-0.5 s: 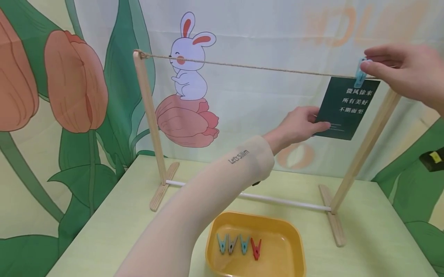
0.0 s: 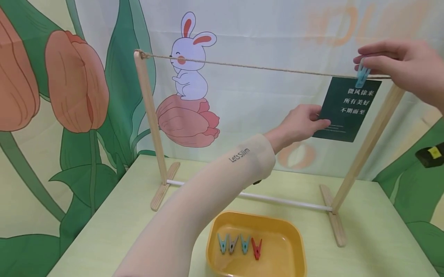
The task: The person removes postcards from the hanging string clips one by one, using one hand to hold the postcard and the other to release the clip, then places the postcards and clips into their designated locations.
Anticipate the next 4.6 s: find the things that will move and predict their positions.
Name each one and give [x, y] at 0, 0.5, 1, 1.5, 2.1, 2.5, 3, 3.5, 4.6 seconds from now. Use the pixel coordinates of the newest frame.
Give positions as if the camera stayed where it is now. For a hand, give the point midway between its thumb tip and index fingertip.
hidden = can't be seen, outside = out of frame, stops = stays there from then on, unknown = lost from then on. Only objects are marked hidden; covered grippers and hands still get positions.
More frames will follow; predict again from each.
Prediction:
dark green postcard: [346, 109] [346, 111] [343, 112] [334, 115] [315, 120] [292, 133] [263, 148] [250, 159] [212, 179]
light blue clothespin: [362, 73] [363, 72] [369, 62] [366, 65] [349, 82] [333, 104] [315, 127] [304, 144] [283, 191]
left hand: [314, 124] [312, 125] [311, 126] [303, 129] [288, 132] [268, 141] [245, 154] [233, 164] [200, 182]
right hand: [344, 66] [346, 68] [354, 56] [354, 58] [337, 74] [318, 97] [299, 119] [287, 134] [269, 177]

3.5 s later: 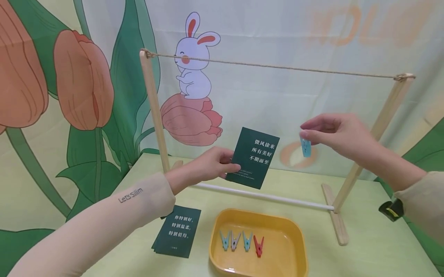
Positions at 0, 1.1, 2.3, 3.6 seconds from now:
dark green postcard: [253, 158] [215, 177] [189, 209] [181, 229]
light blue clothespin: [306, 143] [285, 190] [275, 237] [273, 251]
left hand: [235, 163] [203, 180] [183, 205] [171, 223]
right hand: [290, 133] [271, 176] [260, 219] [259, 229]

